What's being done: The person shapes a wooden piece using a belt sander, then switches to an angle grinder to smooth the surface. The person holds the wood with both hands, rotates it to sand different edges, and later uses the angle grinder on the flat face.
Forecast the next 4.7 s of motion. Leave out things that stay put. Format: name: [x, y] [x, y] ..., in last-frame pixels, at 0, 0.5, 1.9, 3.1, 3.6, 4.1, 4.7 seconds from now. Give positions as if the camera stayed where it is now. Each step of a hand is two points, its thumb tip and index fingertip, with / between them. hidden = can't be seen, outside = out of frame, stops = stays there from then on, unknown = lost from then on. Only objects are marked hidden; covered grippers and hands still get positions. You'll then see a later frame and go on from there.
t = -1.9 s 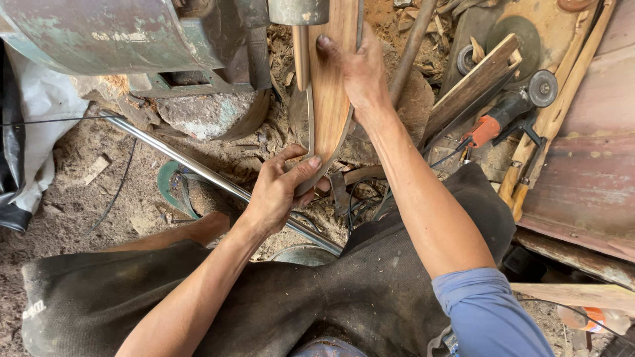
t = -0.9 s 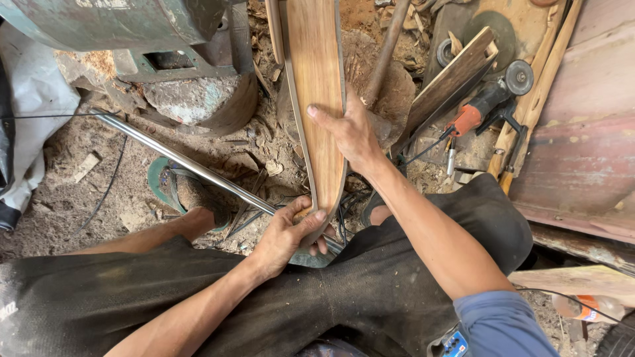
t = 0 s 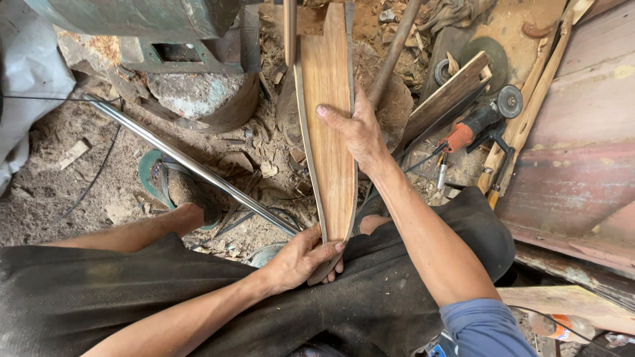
carved wooden sheath piece: [328, 137] [329, 124] [336, 105] [346, 49] [352, 28] [354, 26] [342, 57]
left hand: [342, 244]/[340, 247] [337, 234]/[335, 236] [308, 176]/[334, 209] [311, 103]/[336, 134] [314, 80]/[337, 108] [314, 87]/[336, 117] [307, 120]/[331, 152]
right hand: [321, 115]/[338, 73] [320, 98]/[340, 61] [329, 56]/[350, 24] outside unknown

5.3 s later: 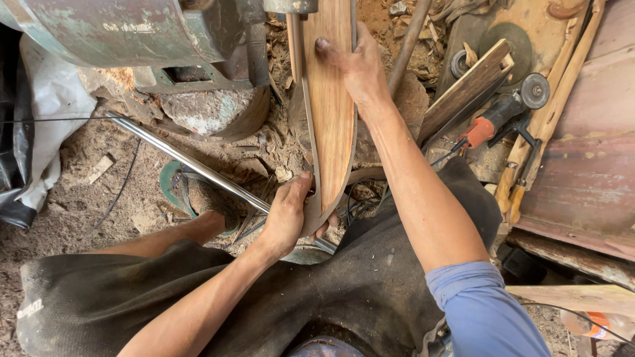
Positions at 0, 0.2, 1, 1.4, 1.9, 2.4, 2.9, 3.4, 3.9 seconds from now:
carved wooden sheath piece: [330, 94] [327, 105] [326, 135] [328, 142] [341, 120] [373, 102] [408, 106] [414, 144] [411, 131]
left hand: [303, 169]/[331, 196] [304, 186]/[333, 211] [311, 223]/[335, 246] [313, 230]/[336, 256] [311, 208]/[324, 227] [317, 201]/[325, 206] [334, 216]/[328, 217] [353, 204]/[410, 204] [357, 198]/[395, 201]
right hand: [318, 46]/[339, 21] [316, 64]/[333, 40] [314, 108]/[346, 72] [317, 117]/[346, 80] [333, 96]/[345, 70] [385, 102]/[384, 68] [418, 121]/[394, 80] [422, 79]/[401, 85] [422, 70]/[407, 68]

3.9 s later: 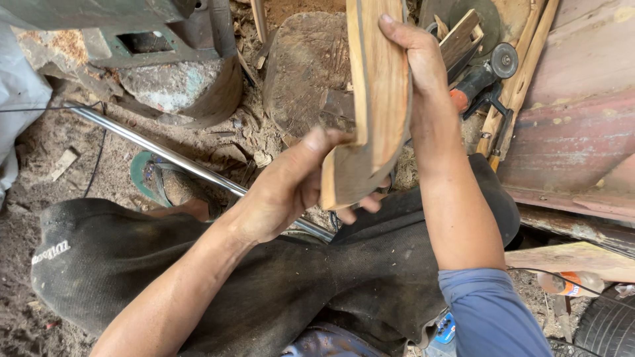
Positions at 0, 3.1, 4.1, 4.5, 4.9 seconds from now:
carved wooden sheath piece: [379, 84] [300, 10] [356, 52] [422, 58] [411, 69]
left hand: [326, 145]/[367, 153] [286, 70]/[283, 65] [300, 169]/[289, 140] [320, 165]/[299, 136] [314, 160]/[311, 151]
right hand: [386, 24]/[372, 25] outside [417, 7]/outside [416, 63]/[404, 13] [437, 58]/[418, 29]

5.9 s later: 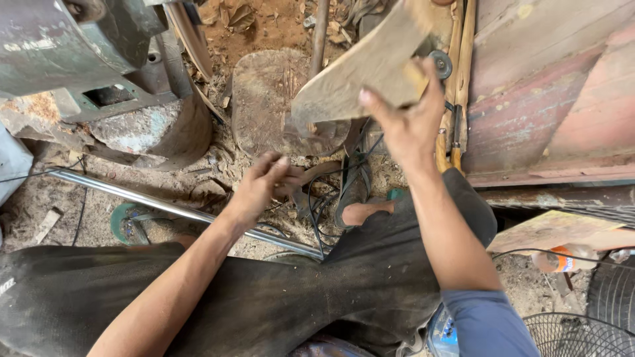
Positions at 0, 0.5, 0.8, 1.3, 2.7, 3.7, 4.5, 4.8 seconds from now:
carved wooden sheath piece: [367, 74] [327, 139] [289, 126] [284, 115] [293, 109] stops
orange and black angle grinder: [429, 81] [429, 81] [429, 81] [429, 81] [429, 81] [391, 115] [385, 111] [375, 119]
dark gray grinding disc: [440, 64] [440, 64] [440, 64] hidden hidden hidden [417, 90] [407, 93]
left hand: [282, 157]/[290, 156] [321, 140]/[342, 133] [282, 125]/[272, 109] [275, 113]/[271, 101] [191, 90]/[191, 95] [151, 190]/[158, 195] [238, 196]/[239, 199] [277, 181]/[280, 186]
right hand: [362, 98]/[390, 72] [317, 202]/[342, 183] [338, 207]/[337, 179] [336, 217]/[331, 196] [326, 224]/[325, 205] [389, 116]/[398, 115] [361, 137]/[358, 136] [349, 152]/[345, 148]

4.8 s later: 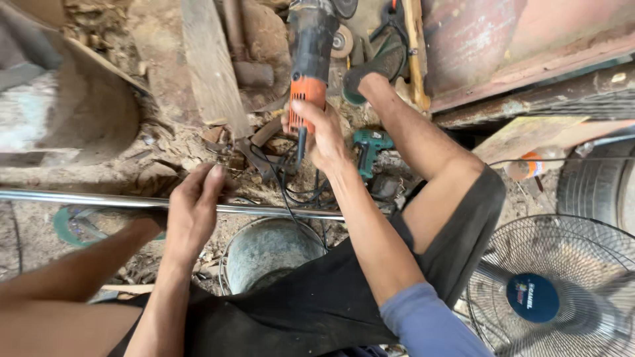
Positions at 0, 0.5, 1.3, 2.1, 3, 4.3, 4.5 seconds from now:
orange and black angle grinder: [312, 58] [222, 217] [197, 244] [225, 260] [185, 128] stops
dark gray grinding disc: [343, 6] [225, 136] [221, 187] [250, 198] [163, 64] [178, 63] [178, 65]
left hand: [219, 168]/[228, 169] [181, 194]/[239, 176] [200, 225]/[220, 189] [220, 232]/[245, 205] [217, 121]/[167, 97] [165, 79]/[168, 75] [163, 80]/[165, 75]
right hand: [296, 105]/[291, 98] [266, 254]/[253, 238] [225, 170]/[206, 164] [240, 212]/[226, 182] [142, 93]/[146, 34] [193, 76]/[170, 60] [185, 78]/[172, 49]

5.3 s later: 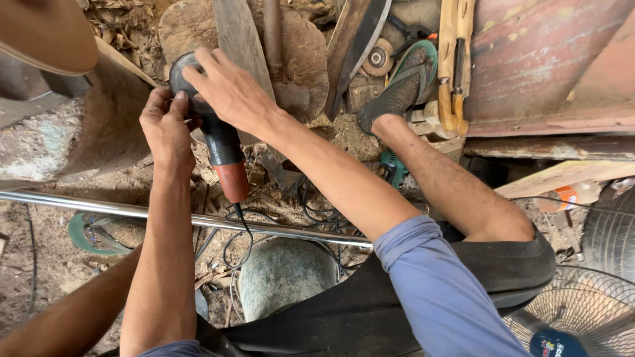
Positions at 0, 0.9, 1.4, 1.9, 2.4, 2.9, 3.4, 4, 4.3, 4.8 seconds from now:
orange and black angle grinder: [221, 141] [198, 105] [198, 105] [223, 142] [216, 164] [216, 165] [209, 165] stops
dark gray grinding disc: [190, 77] [305, 79] [305, 65] [332, 63] stops
brown flap sanding disc: [377, 58] [377, 58] [379, 43] [244, 72] [208, 102] [197, 105] [187, 105] stops
small metal lock nut: hidden hidden hidden hidden hidden [216, 94] [200, 103] stops
left hand: [182, 93]/[185, 94] [282, 68]/[298, 39] [280, 41]/[291, 23] [191, 98]/[200, 96] [198, 107]/[200, 107] [197, 106]/[199, 108] [194, 104]/[193, 105] stops
right hand: [205, 90]/[188, 72] [379, 68]/[392, 61] [381, 48]/[390, 43] [272, 71]/[277, 69] [243, 91]/[250, 87] [213, 93]/[209, 89] [206, 104]/[190, 91] [205, 104]/[196, 92] [204, 106]/[207, 92] [205, 107]/[193, 88]

